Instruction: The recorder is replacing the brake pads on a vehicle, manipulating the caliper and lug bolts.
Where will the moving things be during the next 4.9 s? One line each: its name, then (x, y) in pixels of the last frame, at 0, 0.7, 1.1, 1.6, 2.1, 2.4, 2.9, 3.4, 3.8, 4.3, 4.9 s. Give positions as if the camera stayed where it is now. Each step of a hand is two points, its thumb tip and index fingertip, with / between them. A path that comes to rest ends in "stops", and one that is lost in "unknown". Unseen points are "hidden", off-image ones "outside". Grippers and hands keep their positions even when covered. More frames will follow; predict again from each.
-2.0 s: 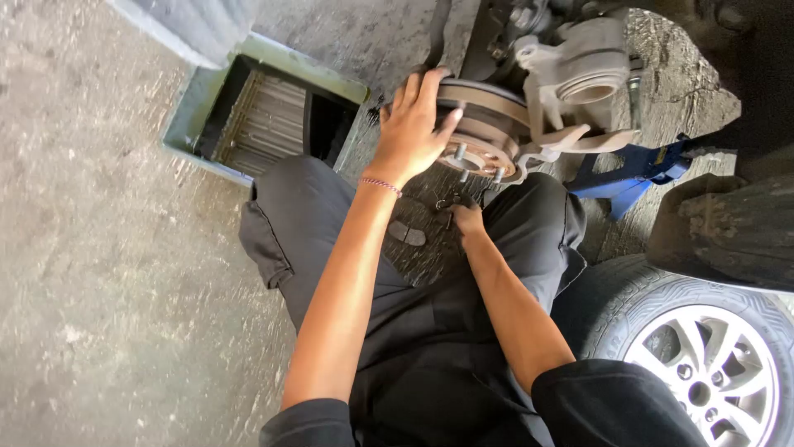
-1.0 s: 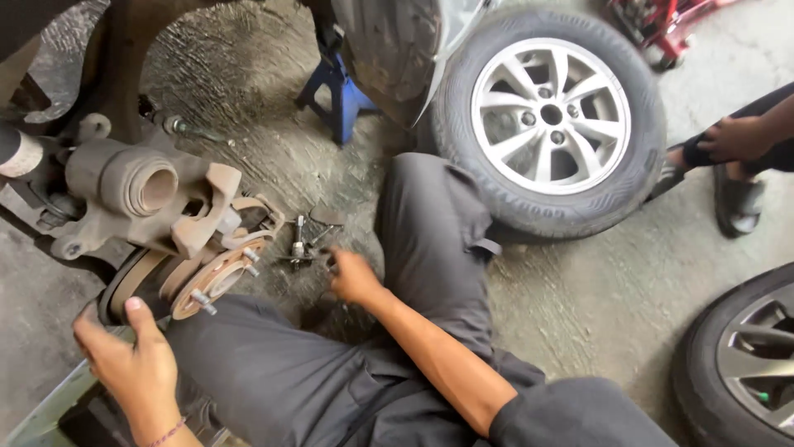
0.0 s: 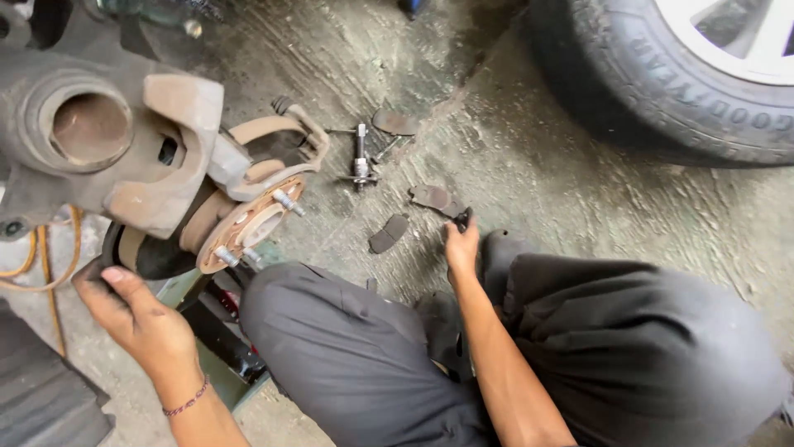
rusty brake rotor with studded hub: (211, 223) (211, 223) (211, 223) (211, 223) (211, 223) (211, 223) (211, 223) (194, 239) (208, 229) (212, 224) (192, 231)
small gray sandpaper scrap: hidden hidden hidden hidden (90, 419) (53, 381) (46, 365) (75, 368) hidden hidden hidden
dark folded sandpaper piece: (463, 220) hidden hidden (207, 340) (114, 393) (239, 286) (231, 233) (202, 246) (242, 221) (255, 276) (263, 262)
left hand: (111, 275)/(108, 264) (85, 267)/(89, 260) (39, 319)/(50, 302) (27, 349)/(32, 328) outside/(43, 427) (55, 402)/(48, 398) (57, 366)/(37, 387) (88, 381)/(69, 381) (78, 317)/(10, 339) (108, 296)/outside (58, 304)/outside
right hand: (448, 223)/(464, 212) (367, 351)/(366, 344) (348, 229)/(359, 216) (198, 353)/(202, 334) (132, 404)/(120, 385) (244, 296)/(237, 279) (217, 252)/(205, 204) (192, 277)/(165, 198) (223, 252)/(233, 183) (237, 250)/(246, 275) (250, 232)/(255, 255)

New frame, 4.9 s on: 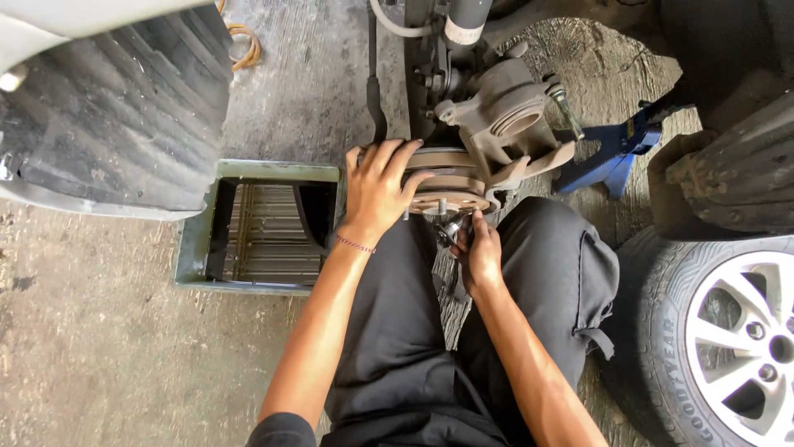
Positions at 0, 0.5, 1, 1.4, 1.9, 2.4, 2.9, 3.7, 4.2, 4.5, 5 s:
small gray sandpaper scrap: hidden hidden (430, 175) (431, 171) (411, 196) (380, 153) hidden hidden hidden hidden (402, 140)
dark folded sandpaper piece: (468, 230) (468, 231) (471, 233) (474, 231) (468, 234) (511, 225) (532, 178) (548, 187) (514, 190) (513, 191) (522, 216)
left hand: (430, 172)/(417, 141) (432, 179)/(409, 154) (425, 178)/(413, 159) (417, 172)/(411, 147) (405, 205)/(399, 201) (388, 160)/(374, 144) (431, 159)/(410, 162) (443, 172)/(416, 187) (435, 153)/(411, 158) (434, 149)/(413, 159) (404, 147)/(405, 143)
right hand: (479, 211)/(468, 223) (476, 212)/(466, 230) (479, 213)/(468, 231) (482, 210)/(470, 229) (466, 224)/(456, 231) (516, 221)/(499, 225) (515, 180)/(515, 169) (538, 187)/(539, 187) (501, 187)/(510, 190) (502, 182)/(516, 182) (517, 212)/(526, 213)

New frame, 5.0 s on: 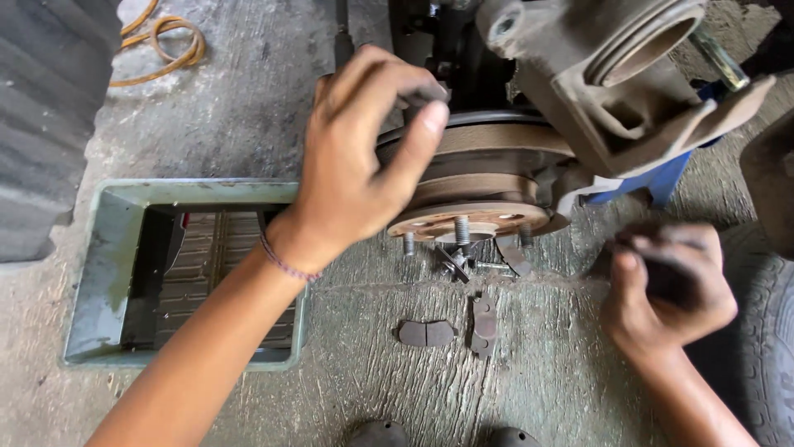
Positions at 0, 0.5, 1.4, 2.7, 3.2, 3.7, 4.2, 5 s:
rusty brake rotor with studded hub: (471, 176) (471, 176) (488, 181) (464, 184) (448, 202) (451, 198) (455, 195) (445, 181)
small gray sandpaper scrap: (424, 97) (441, 124) (467, 165) (424, 171) (377, 207) (377, 186) (390, 178) (375, 185)
dark folded sandpaper piece: (633, 255) (541, 269) (476, 253) (493, 250) (491, 261) (497, 257) (490, 253) (515, 246)
left hand: (432, 109)/(427, 109) (496, 248)/(505, 234) (447, 182)/(442, 71) (439, 180)/(364, 105) (398, 201)/(330, 143) (395, 187)/(307, 119) (405, 189)/(343, 109) (384, 187)/(312, 134)
right hand: (623, 246)/(640, 249) (534, 279)/(539, 262) (484, 228)/(463, 268) (499, 217)/(484, 258) (504, 224)/(490, 267) (511, 224)/(498, 268) (505, 223)/(495, 266) (527, 215)/(518, 261)

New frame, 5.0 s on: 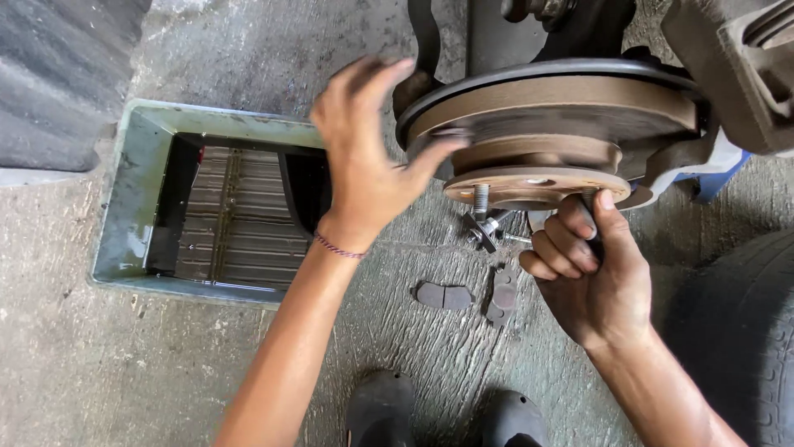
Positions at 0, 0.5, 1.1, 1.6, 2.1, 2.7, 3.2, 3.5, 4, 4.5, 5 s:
rusty brake rotor with studded hub: (546, 139) (546, 141) (531, 146) (533, 140) (527, 142) (528, 141) (531, 141) (520, 141) (539, 136) (537, 134) (548, 155)
small gray sandpaper scrap: (454, 134) (458, 134) (490, 126) (480, 117) (432, 137) (430, 138) (422, 157) (420, 153) (431, 152) (433, 152) (447, 134)
dark folded sandpaper piece: (592, 223) (595, 224) (590, 228) (596, 222) (595, 226) (513, 242) (508, 216) (539, 218) (558, 220) (555, 221) (573, 255)
left hand: (461, 139)/(398, 63) (471, 137)/(409, 56) (492, 138)/(430, 54) (492, 132)/(424, 55) (451, 139)/(398, 71) (450, 142)/(385, 61) (431, 156)/(371, 90) (433, 154)/(369, 82) (449, 148)/(396, 66) (447, 147)/(390, 65) (451, 138)/(410, 87)
right hand: (613, 192)/(593, 240) (617, 193)/(594, 234) (615, 198)/(592, 244) (616, 201)/(594, 246) (616, 198)/(596, 241) (531, 244)/(508, 252) (523, 186)/(499, 221) (557, 186)/(536, 230) (580, 182)/(558, 229) (577, 182)/(555, 228) (586, 273)/(569, 257)

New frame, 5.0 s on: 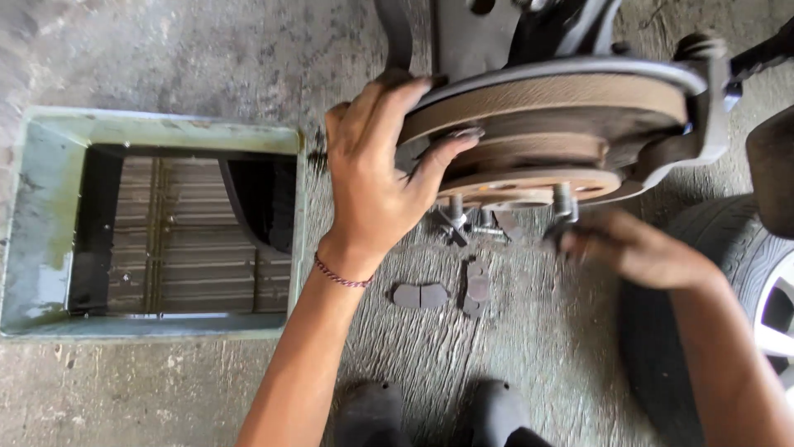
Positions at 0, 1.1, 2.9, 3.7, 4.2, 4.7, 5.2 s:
rusty brake rotor with studded hub: (536, 139) (541, 116) stops
small gray sandpaper scrap: (468, 133) (467, 129) hidden hidden (472, 96) (475, 101) (466, 97)
left hand: (470, 136)/(424, 84) (479, 125)/(428, 87) (481, 95)/(426, 58) (469, 98)/(418, 54) (486, 94)/(431, 48) (485, 104)/(433, 57) (478, 99)/(431, 51)
right hand: (582, 249)/(561, 235) (570, 44)/(531, 59) outside outside outside outside outside

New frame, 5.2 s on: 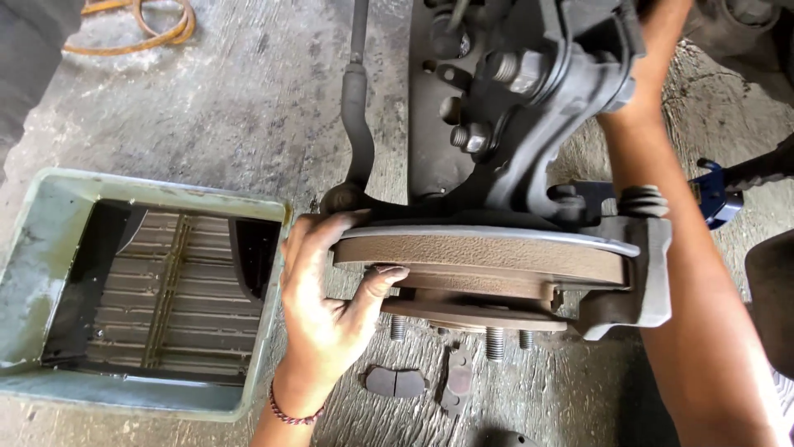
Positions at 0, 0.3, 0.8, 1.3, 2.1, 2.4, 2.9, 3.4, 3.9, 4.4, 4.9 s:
small gray sandpaper scrap: (390, 268) (389, 268) (406, 275) (381, 279) (418, 274) (352, 284) (347, 280) (370, 283) (361, 280) (352, 282) (372, 286)
dark folded sandpaper piece: hidden hidden (695, 109) (659, 336) (521, 346) (522, 349) (523, 347) (524, 357) (506, 349) (484, 352) (469, 352)
left hand: (405, 269)/(355, 221) (404, 270)/(354, 222) (402, 275)/(355, 223) (385, 285)/(356, 215) (419, 285)/(384, 205) (366, 282)/(319, 210) (365, 279)/(316, 208) (392, 290)/(349, 211) (372, 282)/(325, 214) (360, 286)/(314, 216) (391, 284)/(350, 219)
right hand: (581, 27)/outside (575, 25)/outside (704, 120)/(719, 97) (648, 345)/(637, 319) (536, 328)/(517, 355) (538, 332)/(521, 360) (541, 330)/(524, 360) (536, 338)/(521, 363) (514, 330)/(494, 354) (492, 327)/(481, 351) (473, 325)/(461, 350)

